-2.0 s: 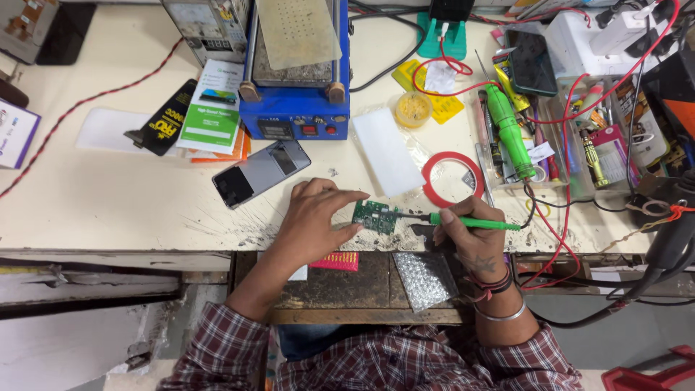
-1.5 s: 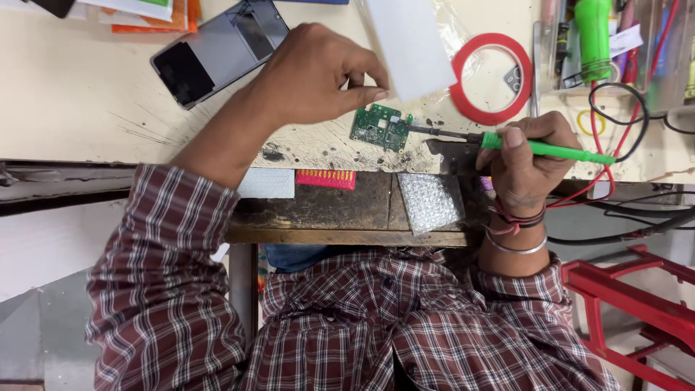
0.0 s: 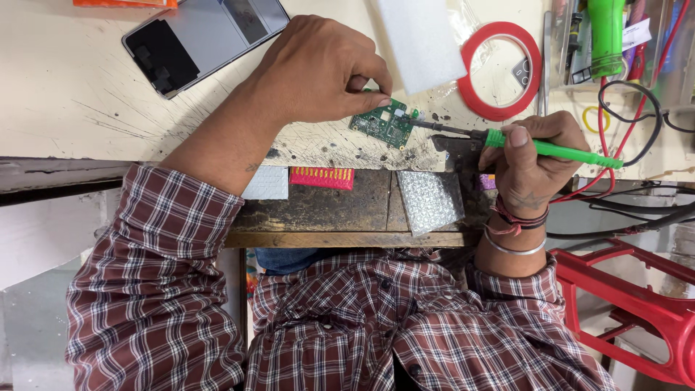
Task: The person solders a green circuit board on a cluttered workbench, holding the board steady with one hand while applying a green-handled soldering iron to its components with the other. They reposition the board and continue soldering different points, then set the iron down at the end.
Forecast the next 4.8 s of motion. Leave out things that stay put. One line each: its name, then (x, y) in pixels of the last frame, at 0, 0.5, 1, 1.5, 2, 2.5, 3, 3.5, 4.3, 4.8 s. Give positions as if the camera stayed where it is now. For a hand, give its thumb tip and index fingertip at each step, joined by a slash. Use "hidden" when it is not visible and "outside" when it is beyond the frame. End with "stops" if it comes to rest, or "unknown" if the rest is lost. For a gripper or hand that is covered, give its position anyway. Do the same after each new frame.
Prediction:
green circuit board: (383, 123) (384, 122) (384, 121) (385, 121) (382, 122) (382, 119) (383, 122) (381, 114) stops
green-handled soldering iron: (516, 142) (515, 144) (517, 143) (516, 143) (514, 144) (513, 144) (509, 140) (504, 133) (499, 123) (499, 121)
right hand: (522, 128)/(521, 141) (519, 129)/(517, 142) (520, 126)/(522, 136) (518, 129)/(519, 145) (514, 131)/(516, 146) (511, 126)/(511, 144) (507, 125)/(507, 141) (503, 119)/(502, 132) (495, 110)/(491, 120) (497, 107)/(493, 119)

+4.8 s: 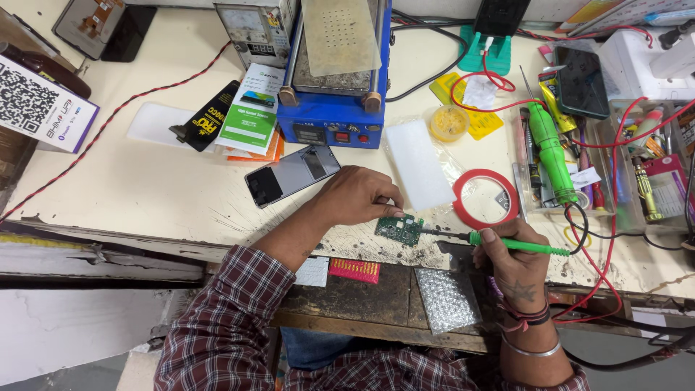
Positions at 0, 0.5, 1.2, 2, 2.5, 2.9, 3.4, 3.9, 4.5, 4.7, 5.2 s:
green-handled soldering iron: (493, 241) (502, 254) stops
right hand: (488, 230)/(488, 240) (495, 241)/(502, 253) stops

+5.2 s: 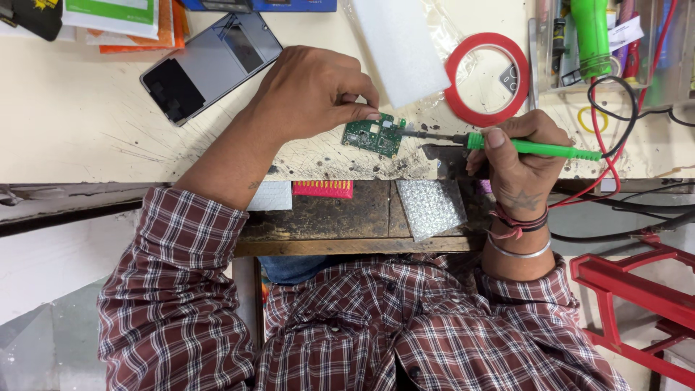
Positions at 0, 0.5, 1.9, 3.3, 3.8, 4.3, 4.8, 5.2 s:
left hand: (375, 116)/(369, 102) (374, 116)/(368, 102) (375, 117)/(371, 104) (355, 156)/(362, 99) (356, 152)/(358, 106) stops

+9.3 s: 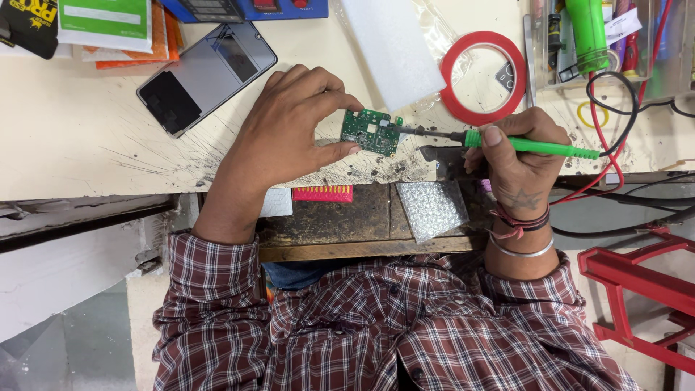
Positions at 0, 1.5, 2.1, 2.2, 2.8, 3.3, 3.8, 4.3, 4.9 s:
green-handled soldering iron: (495, 142) (495, 143) (491, 131) (490, 130) stops
left hand: (355, 156)/(353, 111) (355, 156)/(353, 111) (353, 148)/(354, 106) (353, 147)/(353, 105) (355, 145)/(352, 103) (355, 145)/(355, 103) (355, 146)/(358, 98) stops
right hand: (491, 128)/(496, 144) (490, 128)/(497, 144) (485, 119)/(485, 130) (484, 118)/(482, 128) stops

